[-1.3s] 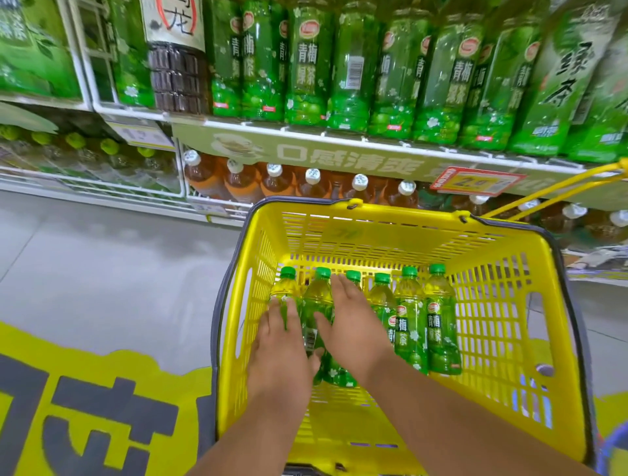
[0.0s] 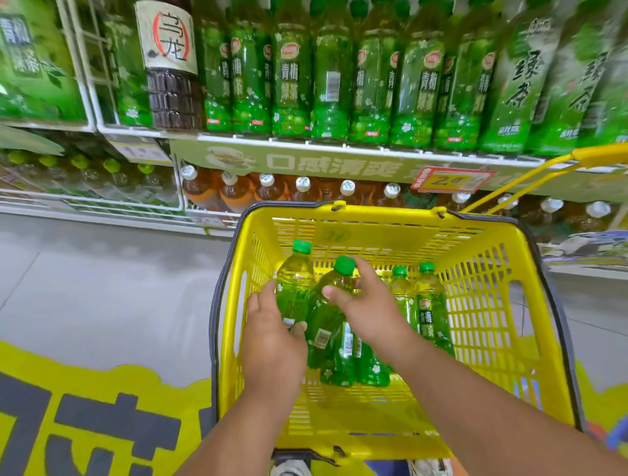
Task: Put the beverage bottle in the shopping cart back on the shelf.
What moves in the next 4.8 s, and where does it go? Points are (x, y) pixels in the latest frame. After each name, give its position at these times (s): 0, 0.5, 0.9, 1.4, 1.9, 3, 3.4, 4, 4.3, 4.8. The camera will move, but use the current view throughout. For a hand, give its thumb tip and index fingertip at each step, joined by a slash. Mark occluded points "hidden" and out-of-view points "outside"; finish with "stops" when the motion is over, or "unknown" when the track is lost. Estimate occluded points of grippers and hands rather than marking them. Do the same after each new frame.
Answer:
green plum tea bottle: (292, 294) (286, 174) (247, 71) (217, 46) (225, 63) (210, 71) stops
green plum tea bottle: (328, 314) (349, 205) (324, 114) (273, 65) (270, 78) (255, 73) stops
green plum tea bottle: (341, 343) (341, 343) (341, 343) (341, 343) (341, 343) (341, 343) (341, 343) (341, 343) (334, 331) (333, 298)
green plum tea bottle: (372, 345) (372, 345) (372, 345) (372, 345) (372, 345) (372, 345) (372, 345) (372, 345) (364, 332) (371, 320)
left hand: (305, 319)/(277, 277) (306, 203)/(270, 143) (260, 86)/(209, 26) (231, 60)/(192, 28) (232, 74)/(188, 34) (358, 251)/(323, 196) (362, 304)/(332, 260) (353, 342)/(328, 293) (339, 339)/(327, 330) (347, 315)/(321, 288)
right hand: (325, 282)/(345, 248) (343, 134)/(362, 118) (315, 3)/(360, 8) outside outside (380, 262)/(405, 206) (376, 316)/(395, 266) (364, 315)/(382, 309) (354, 327)/(370, 323) (362, 312)/(389, 309)

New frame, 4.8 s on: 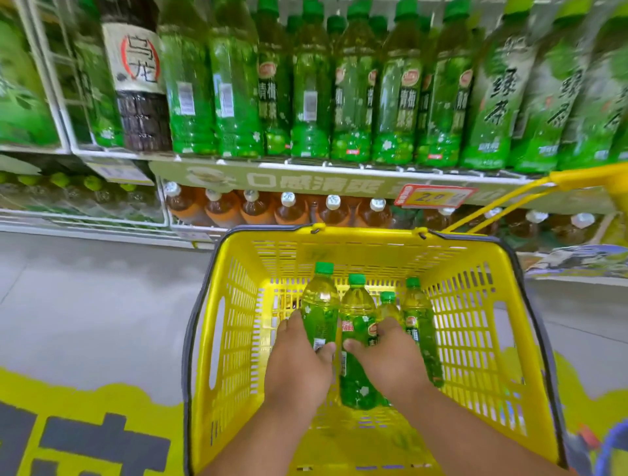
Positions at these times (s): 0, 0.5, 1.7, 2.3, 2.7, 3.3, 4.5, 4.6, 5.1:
green plum tea bottle: (319, 319) (286, 207) (286, 82) stops
green plum tea bottle: (358, 342) (357, 216) (334, 95) (324, 92) stops
green plum tea bottle: (391, 334) (391, 334) (391, 334) (391, 334) (391, 334) (391, 354) (385, 294) (391, 270) (391, 82)
green plum tea bottle: (421, 332) (421, 332) (421, 332) (421, 332) (421, 332) (416, 334) (436, 306) (446, 282) (444, 103)
left hand: (332, 338)/(306, 310) (309, 226)/(267, 188) (308, 111)/(264, 56) (366, 257)/(346, 200) (405, 323)/(389, 273) (400, 352)/(376, 305) (415, 297)/(361, 256) (429, 271)/(373, 229) (428, 89)/(372, 66)
right hand: (347, 335)/(375, 331) (338, 217)/(379, 204) (335, 83)/(375, 75) (411, 269)/(428, 216) (434, 335)/(443, 289) (416, 339)/(427, 318) (424, 308)/(449, 306) (437, 281)/(464, 279) (449, 82)/(476, 76)

